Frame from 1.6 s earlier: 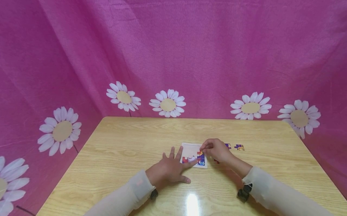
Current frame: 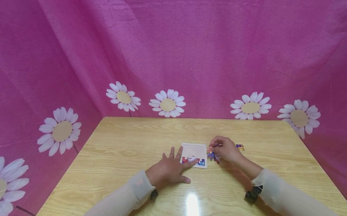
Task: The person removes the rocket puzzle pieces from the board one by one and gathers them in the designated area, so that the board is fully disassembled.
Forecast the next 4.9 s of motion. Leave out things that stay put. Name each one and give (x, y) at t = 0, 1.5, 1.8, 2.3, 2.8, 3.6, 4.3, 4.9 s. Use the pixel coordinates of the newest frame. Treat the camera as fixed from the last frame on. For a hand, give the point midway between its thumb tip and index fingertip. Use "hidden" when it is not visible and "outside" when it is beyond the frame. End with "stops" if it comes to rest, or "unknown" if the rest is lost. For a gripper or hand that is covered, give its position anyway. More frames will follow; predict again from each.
purple and orange puzzle piece: (211, 155) (235, 157) (240, 159) (244, 161) stops
right hand: (211, 146) (234, 148) (239, 150) (242, 152) (242, 153) (242, 152) (225, 149) (205, 149)

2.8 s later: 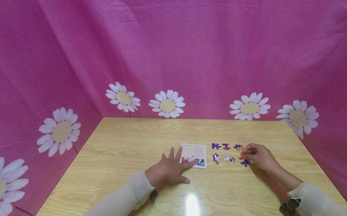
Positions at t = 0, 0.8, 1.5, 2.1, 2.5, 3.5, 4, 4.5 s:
right hand: (241, 153) (241, 152) (225, 149) (205, 149) (197, 151) (194, 150) (193, 152) (189, 153)

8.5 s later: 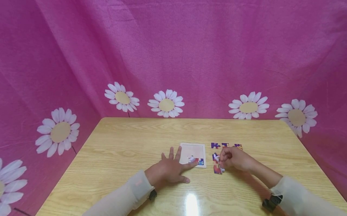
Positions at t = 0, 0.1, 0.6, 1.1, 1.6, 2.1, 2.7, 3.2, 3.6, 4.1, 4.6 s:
right hand: (221, 162) (221, 162) (221, 163) (219, 161) (213, 159) (206, 159) (204, 158) (197, 152) (196, 152) (193, 151) (193, 149)

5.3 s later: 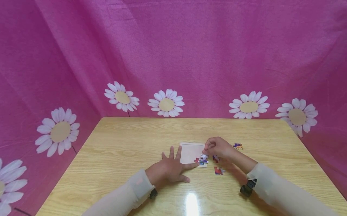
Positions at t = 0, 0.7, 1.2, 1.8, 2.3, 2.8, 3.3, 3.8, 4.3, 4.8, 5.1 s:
white and purple edge puzzle piece: (203, 159) (219, 162) (230, 170) (231, 171) stops
blue and red corner puzzle piece: (199, 161) (199, 161) (199, 161) (199, 161) (199, 161) (199, 161) (199, 161) (200, 161) (201, 158) (207, 157) (214, 157)
right hand: (205, 150) (219, 155) (229, 161) (230, 162) (222, 158) (210, 156) (204, 156) (203, 155) (205, 151) (211, 150) (217, 151)

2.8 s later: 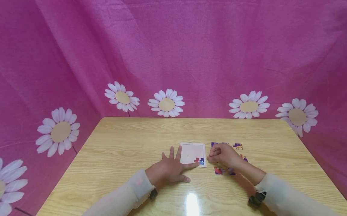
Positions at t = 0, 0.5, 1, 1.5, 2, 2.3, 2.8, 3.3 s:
blue and red corner puzzle piece: (200, 161) (200, 161) (201, 161) (201, 158) (207, 157) (214, 157) (225, 160) (239, 166)
right hand: (210, 156) (204, 156) (203, 155) (205, 151) (211, 150) (218, 151) (229, 153) (242, 159)

